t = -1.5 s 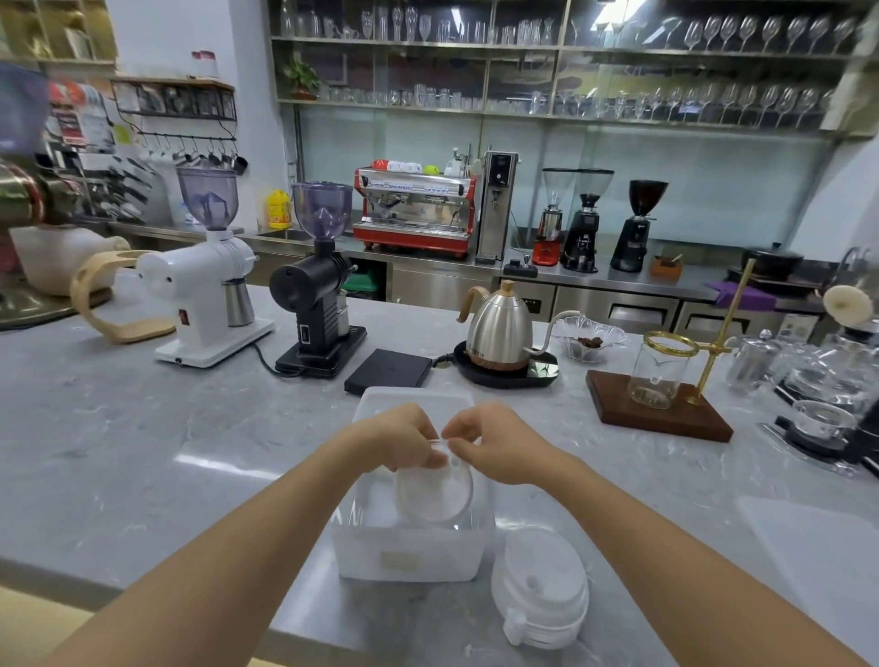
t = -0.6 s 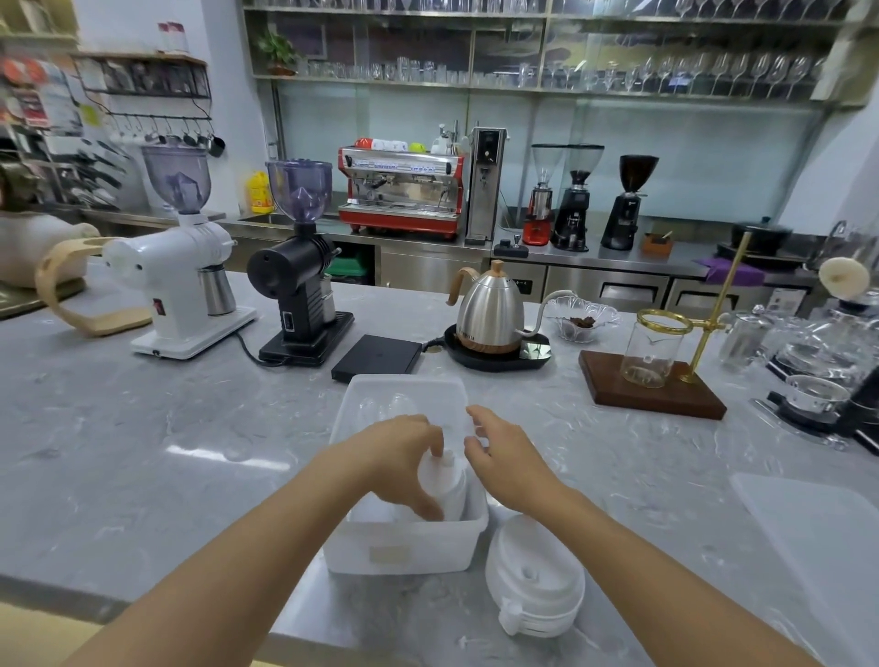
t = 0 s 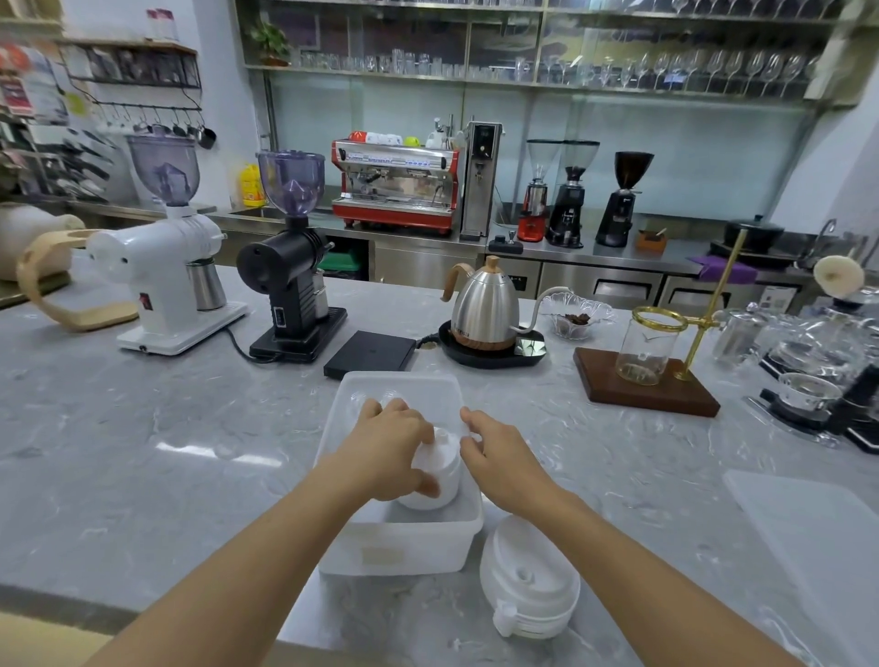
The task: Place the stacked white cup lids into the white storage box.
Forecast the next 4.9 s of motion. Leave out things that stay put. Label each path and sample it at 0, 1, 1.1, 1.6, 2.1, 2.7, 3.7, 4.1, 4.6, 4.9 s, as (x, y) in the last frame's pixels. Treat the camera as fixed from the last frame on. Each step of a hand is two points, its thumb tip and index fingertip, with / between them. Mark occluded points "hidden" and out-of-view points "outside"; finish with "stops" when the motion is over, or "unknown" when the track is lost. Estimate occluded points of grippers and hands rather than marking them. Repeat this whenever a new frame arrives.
stack of white cup lids: (529, 578) (529, 578) (529, 578) (533, 574) (535, 563) (537, 544) (521, 514) (374, 419) (373, 444) (358, 471)
left hand: (444, 487)/(433, 434) (473, 488)/(465, 499) (488, 532)/(481, 557) (514, 605)/(494, 557) (509, 596)/(506, 551) (543, 603)/(497, 545) (516, 545)/(475, 521) (360, 422)/(344, 398) (377, 427)/(380, 402) (371, 456)/(396, 426)
right hand: (471, 436)/(470, 428) (553, 502)/(543, 484) (558, 521)/(550, 496) (555, 634)/(546, 522) (557, 630)/(553, 518) (549, 627)/(557, 504) (538, 616)/(541, 478) (405, 448)/(411, 392) (430, 421)/(418, 412) (414, 457)/(404, 452)

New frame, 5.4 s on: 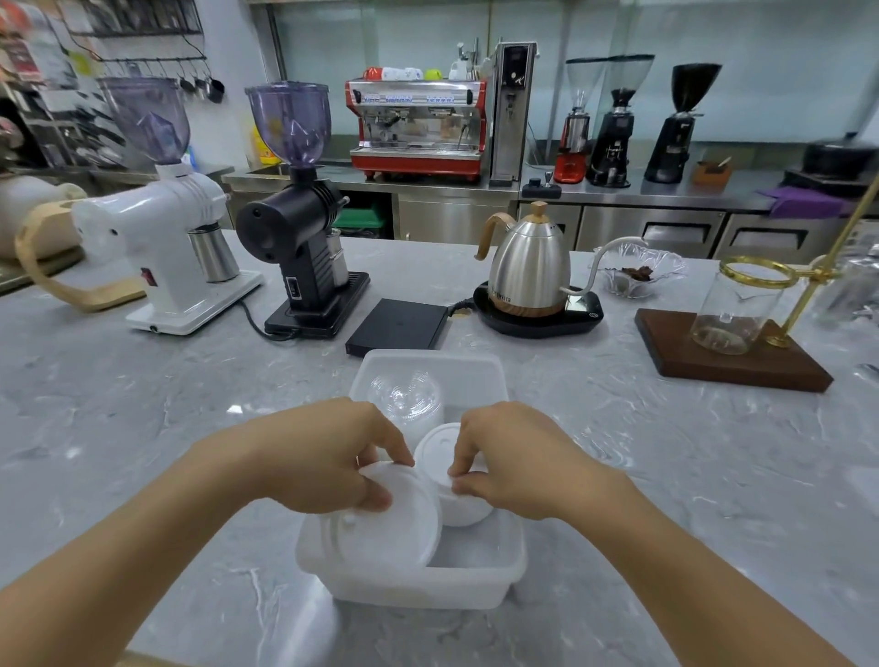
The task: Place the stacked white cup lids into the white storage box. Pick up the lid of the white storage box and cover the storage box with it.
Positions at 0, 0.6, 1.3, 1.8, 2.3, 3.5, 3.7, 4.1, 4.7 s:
stack of white cup lids: (450, 474) (451, 476) (453, 477) (551, 476) (626, 465) (634, 469) stops
stack of white cup lids: (383, 520) (387, 529) (392, 528) (487, 517) (561, 496) (558, 488) stops
left hand: (393, 496)/(418, 467) (386, 506)/(400, 494) (379, 495)/(393, 474) (474, 486)/(484, 472) (543, 461)/(555, 453) outside outside outside outside
right hand: (444, 471)/(446, 468) (445, 471)/(446, 470) (461, 473)/(457, 475) (562, 482)/(553, 475) (641, 471)/(629, 463) outside outside outside outside

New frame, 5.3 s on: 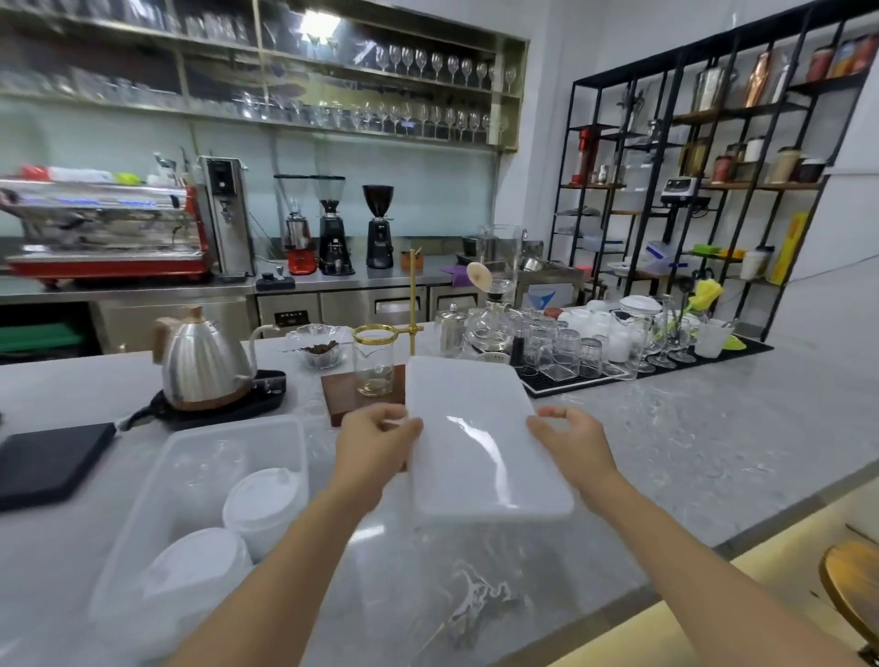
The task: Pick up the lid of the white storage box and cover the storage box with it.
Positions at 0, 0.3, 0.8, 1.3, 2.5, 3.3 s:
translucent white storage box lid: (478, 435) (341, 408) (195, 440) (189, 495) (210, 496) (218, 495)
left hand: (417, 426)/(414, 421) (286, 393)/(285, 389) (136, 428)/(170, 411) (134, 487)/(167, 467) (242, 461)/(221, 428) (226, 443)/(220, 465)
right hand: (529, 418)/(536, 416) (421, 379)/(421, 368) (294, 415)/(282, 388) (294, 455)/(286, 433) (256, 457)/(280, 419) (262, 433)/(267, 441)

